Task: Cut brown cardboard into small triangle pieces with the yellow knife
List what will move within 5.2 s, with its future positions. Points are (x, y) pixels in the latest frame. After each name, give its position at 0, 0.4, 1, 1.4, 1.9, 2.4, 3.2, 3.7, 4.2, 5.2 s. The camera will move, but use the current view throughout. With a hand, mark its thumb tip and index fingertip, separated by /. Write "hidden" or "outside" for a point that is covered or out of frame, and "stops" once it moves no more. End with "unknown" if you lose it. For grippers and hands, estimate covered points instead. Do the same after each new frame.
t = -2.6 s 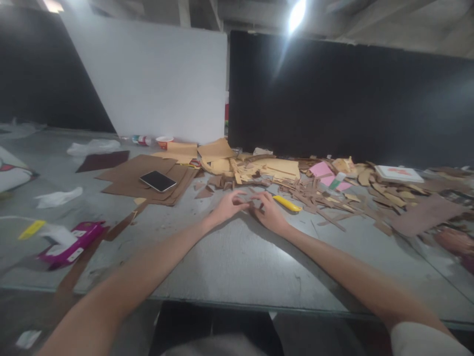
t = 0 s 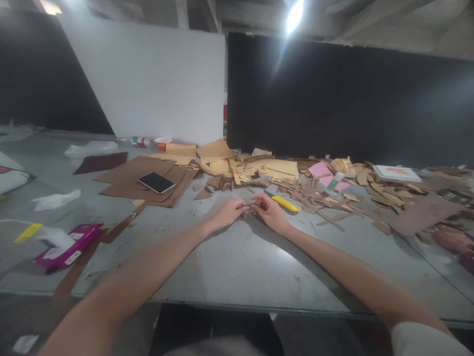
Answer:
left hand: (251, 207)/(246, 217) (252, 211)/(247, 217) (251, 210)/(244, 217) (252, 210)/(247, 217) (247, 211)/(248, 212) (243, 217)/(251, 215) (247, 216)/(255, 210) (245, 215)/(255, 212) stops
right hand: (252, 205)/(253, 201) (252, 205)/(252, 201) (249, 208)/(254, 213) (252, 207)/(255, 217) (251, 208)/(254, 212) (254, 208)/(254, 206) (257, 207)/(254, 206) (259, 209)/(250, 207) (259, 210)/(250, 209) (257, 212)/(254, 216)

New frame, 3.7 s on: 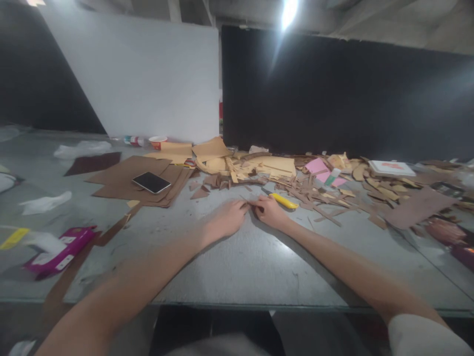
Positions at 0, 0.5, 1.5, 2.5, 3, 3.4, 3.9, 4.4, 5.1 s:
right hand: (257, 207)/(247, 205) (257, 208)/(248, 207) (254, 210)/(252, 214) (257, 207)/(254, 212) (248, 210)/(251, 209) (251, 207)/(250, 210) (254, 205)/(254, 208) (252, 205)/(251, 205) (252, 207)/(260, 219)

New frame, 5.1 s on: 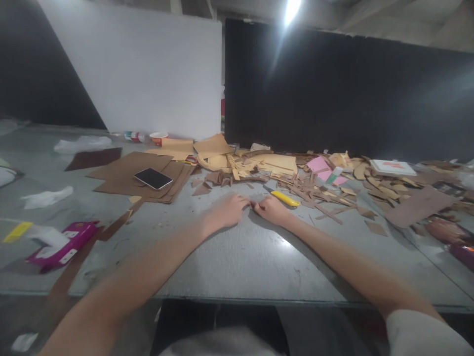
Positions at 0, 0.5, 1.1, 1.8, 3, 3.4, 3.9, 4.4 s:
left hand: (240, 209)/(253, 206) (246, 206)/(247, 206) (247, 203)/(247, 207) (244, 207)/(252, 206) stops
right hand: (253, 204)/(261, 216) (250, 207)/(249, 210) (251, 204)/(252, 205) (252, 204)/(252, 205) (254, 202)/(255, 207) (253, 202)/(255, 205) (253, 202)/(255, 205) (254, 205)/(257, 211)

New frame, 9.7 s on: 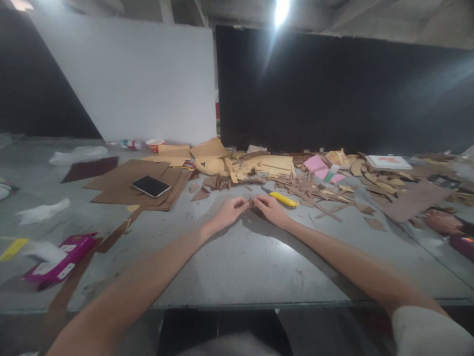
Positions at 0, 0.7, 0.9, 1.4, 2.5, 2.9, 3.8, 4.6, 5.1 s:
left hand: (250, 204)/(246, 212) (250, 204)/(246, 212) (250, 203)/(246, 212) (250, 203)/(246, 212) (250, 201)/(245, 210) (250, 202)/(246, 209) (245, 198)/(243, 199) (252, 206)/(248, 212) (250, 204)/(247, 211)
right hand: (253, 200)/(256, 209) (250, 203)/(254, 210) (251, 202)/(254, 210) (251, 202)/(253, 211) (253, 200)/(252, 201) (251, 204)/(247, 205) (255, 200)/(250, 202) (250, 202)/(252, 209) (251, 200)/(254, 207)

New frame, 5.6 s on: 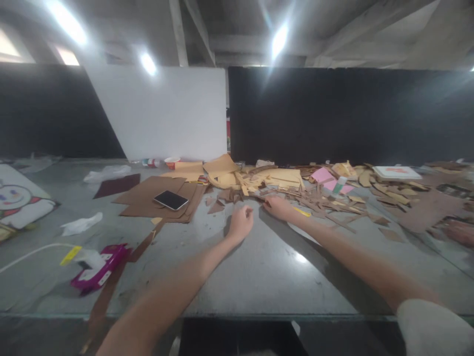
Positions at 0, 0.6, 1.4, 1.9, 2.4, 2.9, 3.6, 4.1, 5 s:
long brown cardboard strip: (256, 198) (248, 205) (247, 231) (248, 228) stops
left hand: (249, 213)/(253, 212) (252, 210)/(250, 209) (267, 214)/(262, 223) (263, 209)/(262, 224) (263, 209)/(263, 226) (262, 211)/(263, 224) (265, 212)/(264, 226) (265, 214)/(264, 221) (265, 213)/(264, 221)
right hand: (265, 203)/(266, 207) (264, 215)/(262, 221) (270, 207)/(269, 211) (270, 208)/(268, 211) (268, 210)/(266, 213) (268, 211)/(268, 212) (267, 212)/(265, 210) (270, 209)/(270, 209) (270, 211)/(270, 212)

